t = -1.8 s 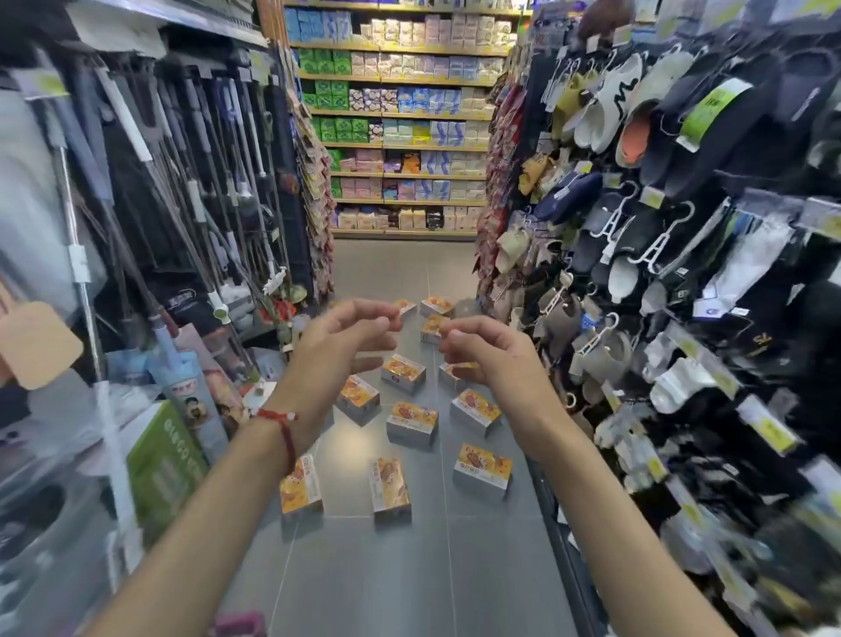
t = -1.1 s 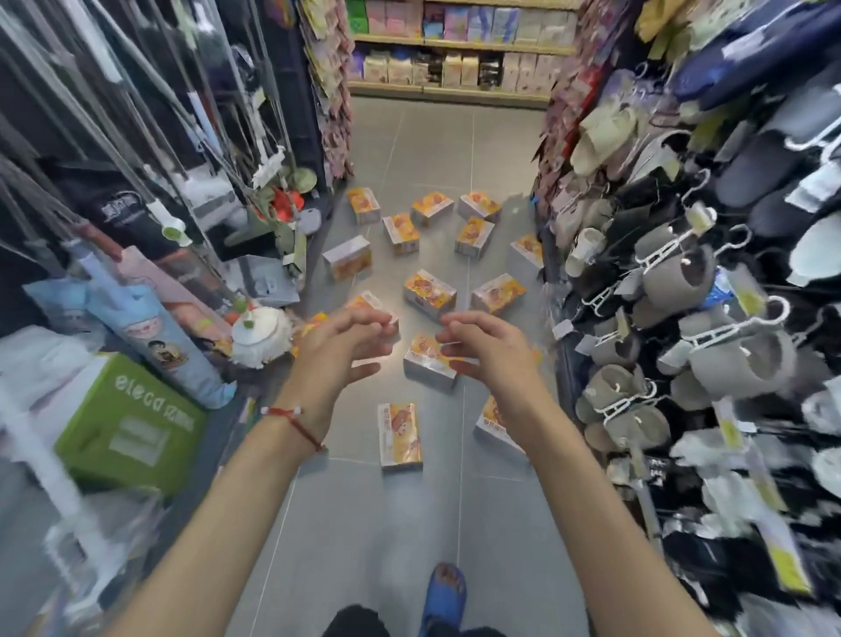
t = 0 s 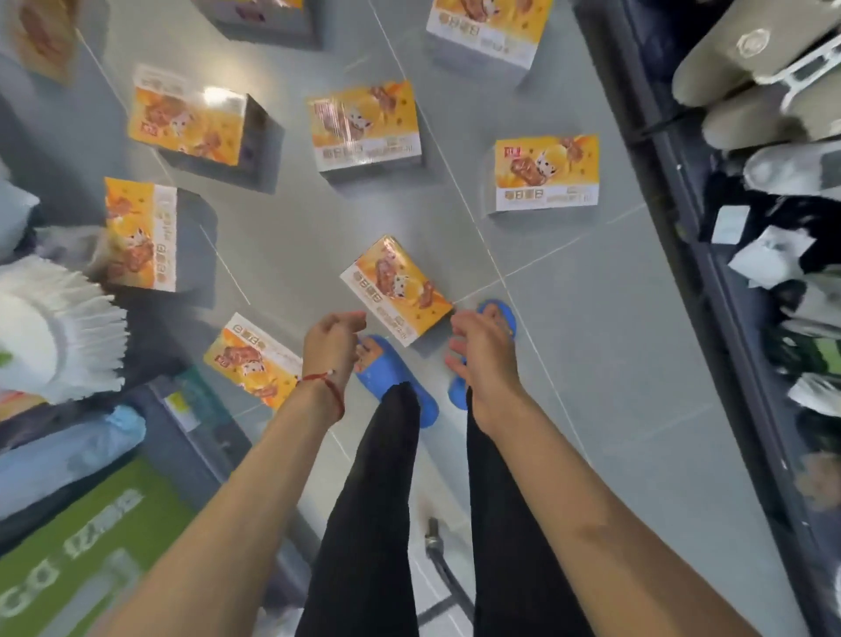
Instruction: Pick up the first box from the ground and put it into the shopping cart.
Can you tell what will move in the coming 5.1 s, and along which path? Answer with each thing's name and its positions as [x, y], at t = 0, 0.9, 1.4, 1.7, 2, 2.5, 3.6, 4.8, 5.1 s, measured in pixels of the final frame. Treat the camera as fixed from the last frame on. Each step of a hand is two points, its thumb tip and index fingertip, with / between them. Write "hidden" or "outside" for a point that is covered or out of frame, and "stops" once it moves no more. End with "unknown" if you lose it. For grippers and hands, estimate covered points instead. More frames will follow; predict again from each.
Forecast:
orange and white snack box: [397, 290] [398, 290] [409, 289] [368, 295] [250, 378] outside outside outside outside
left hand: [355, 321]/[364, 318] [407, 247]/[377, 252] [380, 269]/[353, 278] [320, 302]/[298, 288] [197, 408]/[162, 374] outside outside outside outside
right hand: [455, 319]/[454, 318] [437, 289]/[429, 304] [436, 283]/[466, 282] [393, 282]/[435, 251] [282, 361]/[332, 282] outside/[123, 415] outside outside outside

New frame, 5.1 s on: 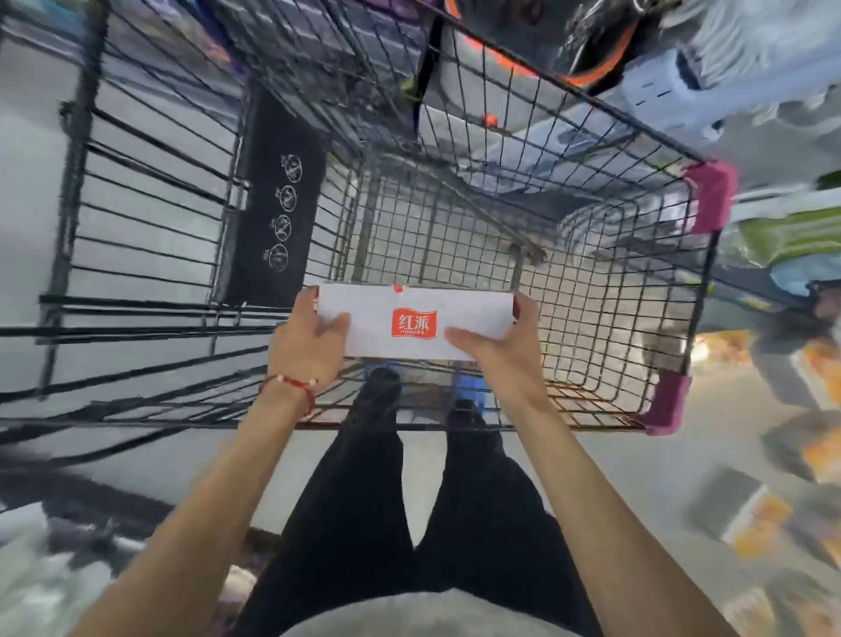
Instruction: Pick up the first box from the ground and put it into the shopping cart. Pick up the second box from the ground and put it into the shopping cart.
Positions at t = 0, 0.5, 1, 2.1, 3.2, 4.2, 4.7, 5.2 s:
orange and white snack box: [414, 322] [392, 319] [382, 339] [383, 339] [448, 375] hidden hidden hidden
left hand: [342, 311]/[326, 292] [348, 319]/[324, 298] [345, 327]/[317, 310] [350, 323]/[341, 303] [453, 353]/[460, 343] outside outside outside
right hand: [448, 336]/[504, 294] [416, 335]/[461, 293] [419, 350]/[439, 318] [430, 346]/[440, 315] [544, 403]/[548, 379] outside outside outside

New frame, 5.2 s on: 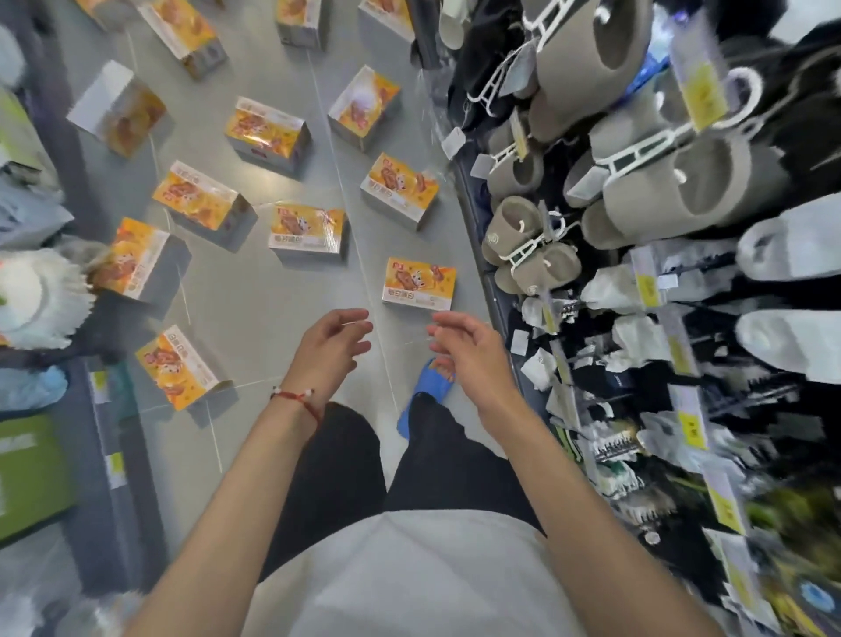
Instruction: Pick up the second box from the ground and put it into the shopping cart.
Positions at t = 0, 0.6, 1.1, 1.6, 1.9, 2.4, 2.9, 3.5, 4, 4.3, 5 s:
orange and white snack box: [419, 285] [419, 285] [419, 285] [419, 286] [412, 290] [377, 274] [321, 250] [302, 335] [235, 632] outside outside
left hand: [365, 323]/[372, 313] [366, 271]/[371, 273] [389, 279]/[383, 286] [406, 265]/[395, 270] [397, 261]/[384, 269] [343, 240]/[332, 255] [258, 233]/[244, 246] [216, 369]/[203, 360] outside outside outside
right hand: [439, 331]/[432, 318] [430, 271]/[428, 267] [437, 279]/[446, 280] [436, 269]/[442, 280] [430, 271]/[440, 284] [405, 239]/[424, 256] [349, 215]/[381, 222] [325, 273]/[334, 246] [217, 571]/[207, 513] outside outside

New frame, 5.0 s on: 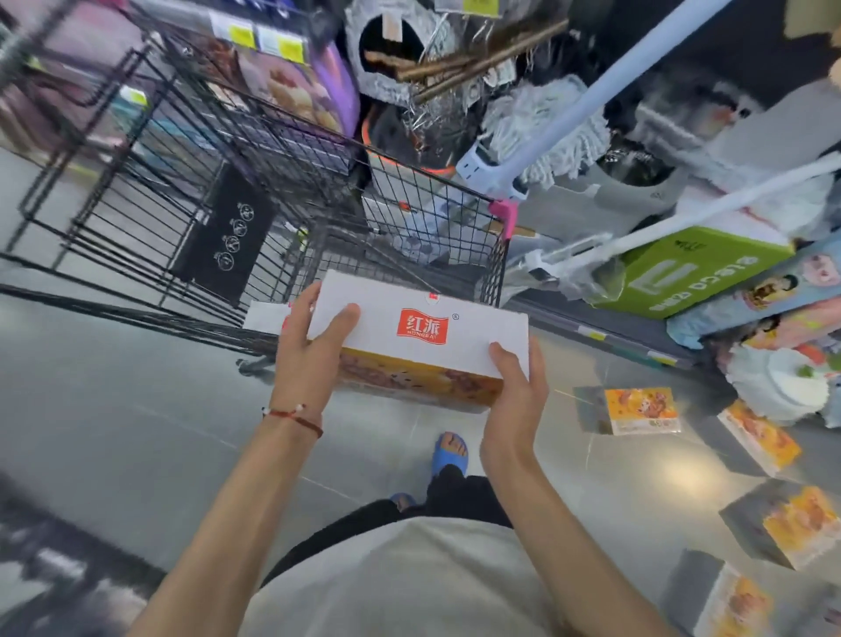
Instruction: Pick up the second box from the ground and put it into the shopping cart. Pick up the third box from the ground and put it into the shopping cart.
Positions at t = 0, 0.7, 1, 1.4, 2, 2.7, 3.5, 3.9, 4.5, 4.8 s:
orange and white snack box: [420, 339] [330, 221] [307, 230] [318, 272] [312, 287] [307, 289] stops
left hand: [358, 300]/[333, 277] [282, 210]/[272, 192] [275, 221]/[259, 212] [299, 262]/[277, 257] [285, 282]/[274, 273] [273, 276]/[274, 286] [268, 301]/[264, 307] [281, 288]/[274, 278] [390, 409]/[408, 395] [492, 535]/[516, 535]
right hand: [490, 348]/[508, 323] [370, 244]/[398, 216] [334, 242]/[367, 224] [336, 276]/[373, 268] [320, 298]/[362, 284] [343, 279]/[351, 285] [334, 295]/[352, 306] [355, 299]/[357, 293] [450, 505]/[463, 487] outside/[540, 630]

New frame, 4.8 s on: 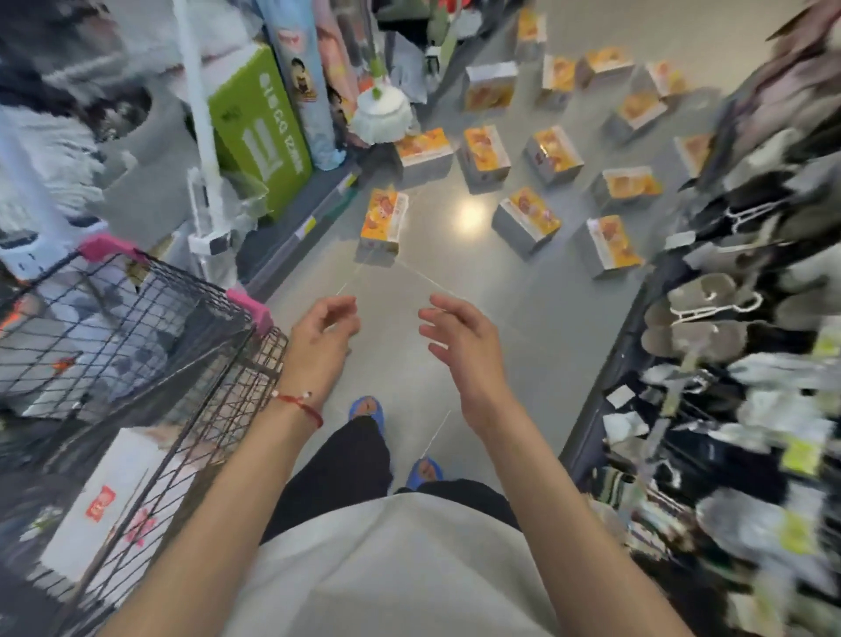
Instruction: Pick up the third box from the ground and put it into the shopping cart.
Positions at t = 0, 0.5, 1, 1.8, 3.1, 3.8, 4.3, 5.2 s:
orange and white snack box: [382, 219] [382, 219] [382, 219] [382, 219] [386, 222] [397, 218] [390, 183] [361, 134]
left hand: [356, 321]/[357, 299] [397, 180]/[403, 171] [393, 93]/[397, 86] [373, 90]/[373, 90] [377, 220]/[377, 237] [368, 208]/[380, 226] [358, 177]/[368, 194] [370, 107]/[350, 126]
right hand: [432, 318]/[427, 302] [462, 184]/[458, 177] [447, 91]/[444, 90] [415, 55]/[408, 60] [390, 187]/[392, 186] [379, 182]/[389, 185] [366, 129]/[378, 130] [358, 39]/[323, 56]

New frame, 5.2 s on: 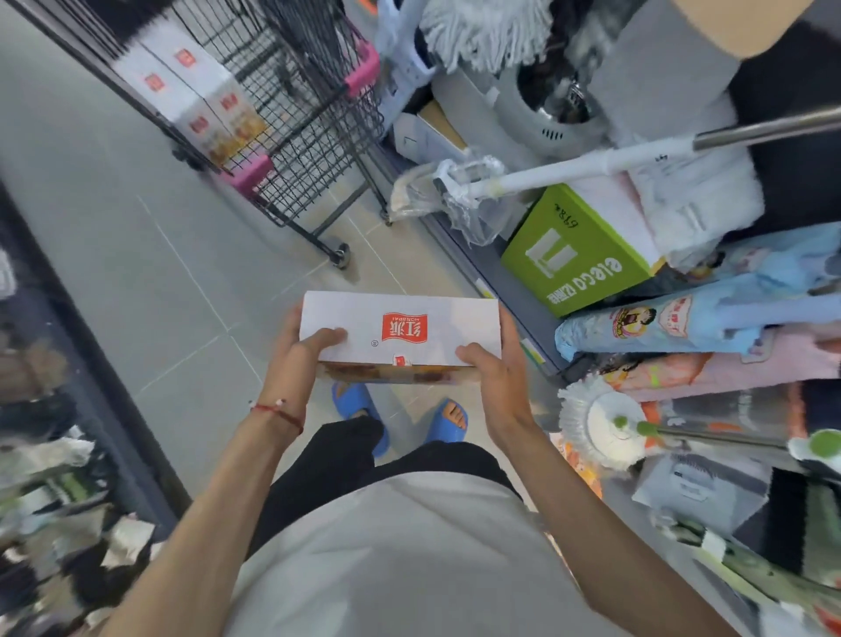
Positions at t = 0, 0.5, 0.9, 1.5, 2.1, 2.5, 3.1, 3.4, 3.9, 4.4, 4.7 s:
orange and white snack box: [401, 336] [251, 274] [142, 171] outside outside outside [218, 29] [214, 28] stops
left hand: [339, 334]/[329, 302] [196, 263]/[190, 244] [69, 146]/[70, 132] outside outside outside [203, 8]/[206, 15] [200, 8]/[202, 15] [192, 19]/[193, 11] [145, 1]/outside [105, 12]/[123, 5]
right hand: [456, 352]/[481, 305] [288, 276]/[348, 240] [202, 183]/[250, 157] [197, 19]/[247, 5] outside outside [222, 40]/[261, 50] [211, 33]/[265, 53] [214, 34]/[259, 57] [170, 39]/[183, 35] [117, 63]/[135, 60]

